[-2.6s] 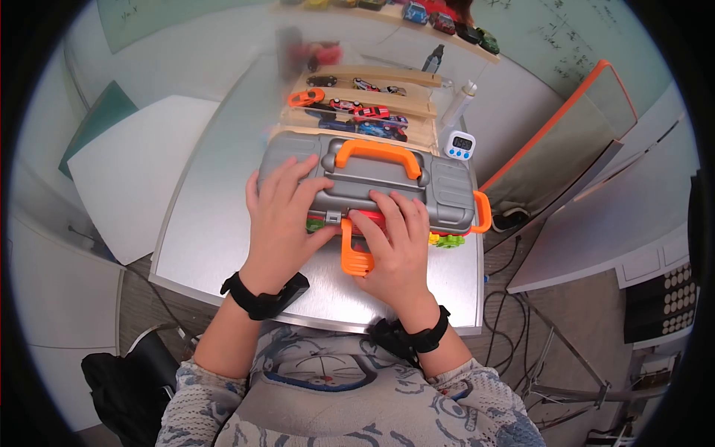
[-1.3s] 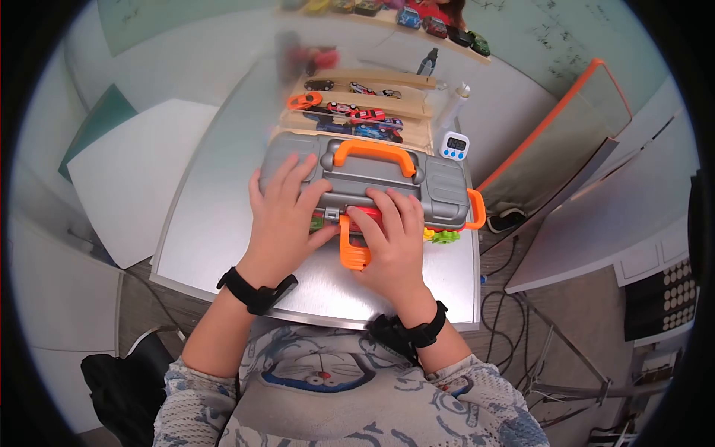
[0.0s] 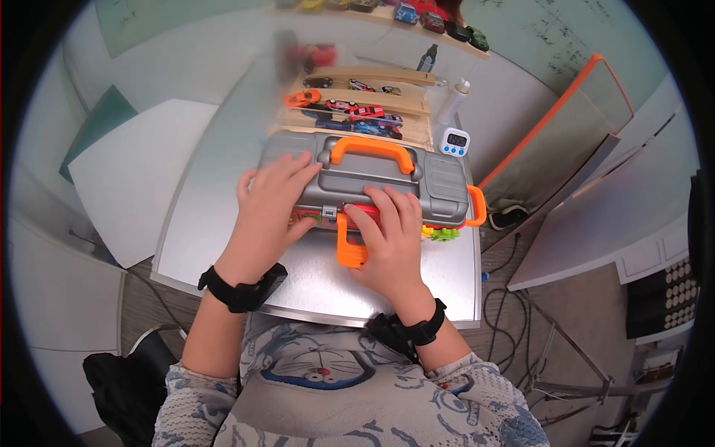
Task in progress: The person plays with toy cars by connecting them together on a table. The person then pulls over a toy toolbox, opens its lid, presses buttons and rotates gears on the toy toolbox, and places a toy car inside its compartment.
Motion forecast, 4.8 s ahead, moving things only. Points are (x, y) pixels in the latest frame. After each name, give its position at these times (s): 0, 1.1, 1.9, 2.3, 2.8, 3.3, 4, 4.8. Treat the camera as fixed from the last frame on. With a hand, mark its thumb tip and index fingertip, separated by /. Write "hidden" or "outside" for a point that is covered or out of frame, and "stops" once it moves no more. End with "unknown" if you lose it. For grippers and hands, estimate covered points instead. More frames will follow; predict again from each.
red and gray toy toolbox with orange handles: (365, 190) (366, 188) (367, 190) (367, 189) (365, 190) (366, 190) (361, 205) (364, 208)
left hand: (304, 226)/(317, 170) (306, 228)/(317, 169) (313, 229)/(318, 170) (314, 226)/(317, 169) (324, 224)/(319, 168) (317, 226)/(318, 169) (267, 200)/(281, 166) (284, 152)/(290, 111)

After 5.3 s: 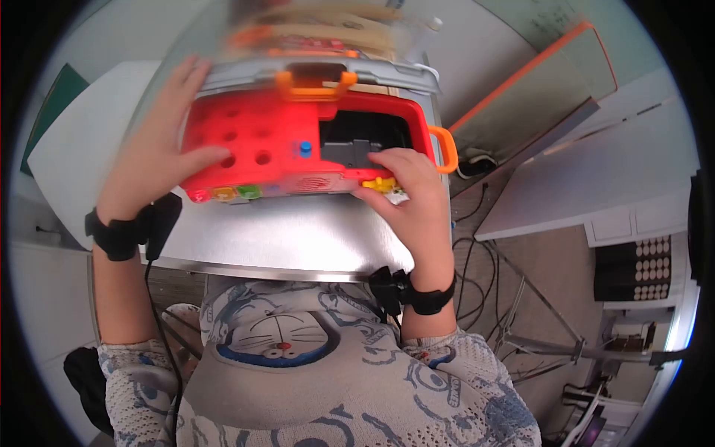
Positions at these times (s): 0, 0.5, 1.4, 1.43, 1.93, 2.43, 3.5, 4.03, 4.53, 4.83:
left hand: (212, 148)/(208, 63) (243, 206)/(244, 142) (246, 201)/(244, 142) (246, 200)/(244, 142) (246, 201)/(245, 142) (257, 197)/(244, 141) unknown
right hand: (360, 195)/(376, 158) (300, 189)/(310, 142) (299, 189)/(310, 147) (299, 188)/(311, 147) (298, 190)/(316, 147) (298, 189)/(315, 156) (324, 187)/(310, 151) (321, 189)/(308, 154) (319, 188)/(311, 149) (316, 188)/(310, 148)

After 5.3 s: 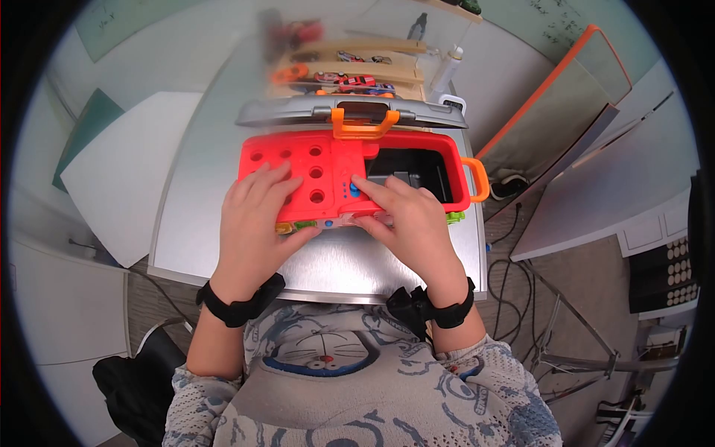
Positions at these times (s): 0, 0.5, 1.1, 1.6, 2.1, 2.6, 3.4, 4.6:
right hand: (361, 221)/(356, 179) (360, 219)/(358, 176) (357, 221)/(357, 177) (357, 222)/(356, 176) (352, 223)/(356, 176) (339, 228)/(363, 172) (333, 224)/(348, 187) (332, 230)/(348, 203)

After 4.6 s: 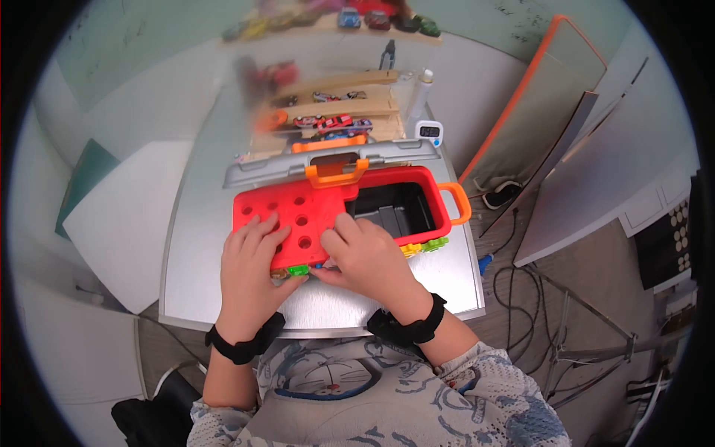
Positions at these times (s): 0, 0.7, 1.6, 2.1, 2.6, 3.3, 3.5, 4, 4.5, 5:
red and gray toy toolbox with orange handles: (338, 218) (341, 219) (343, 217) (349, 225) (359, 241) (360, 251) stops
left hand: (296, 277)/(285, 230) (285, 288)/(286, 237) (296, 277)/(284, 227) (297, 278)/(287, 230) (306, 293)/(296, 245) (308, 300)/(299, 254) (305, 302)/(298, 254) (293, 305)/(298, 261) (292, 303)/(296, 262) (298, 305)/(293, 263)
right hand: (322, 269)/(332, 243) (328, 270)/(329, 245) (322, 267)/(322, 235) (327, 272)/(328, 248) (340, 288)/(337, 263) (343, 296)/(342, 271) stops

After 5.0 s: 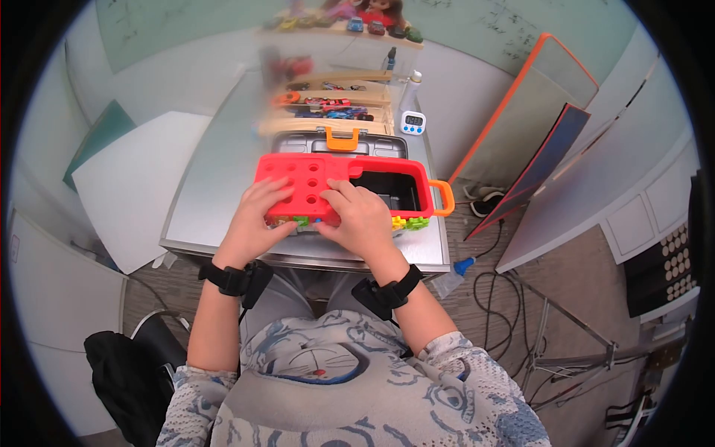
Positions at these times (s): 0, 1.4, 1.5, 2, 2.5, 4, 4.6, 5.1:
left hand: (288, 228)/(291, 190) (298, 224)/(295, 183) (299, 224)/(296, 182) (294, 224)/(296, 183) (293, 223)/(293, 185) (282, 224)/(291, 187) (275, 226)/(290, 190) (269, 221)/(287, 192)

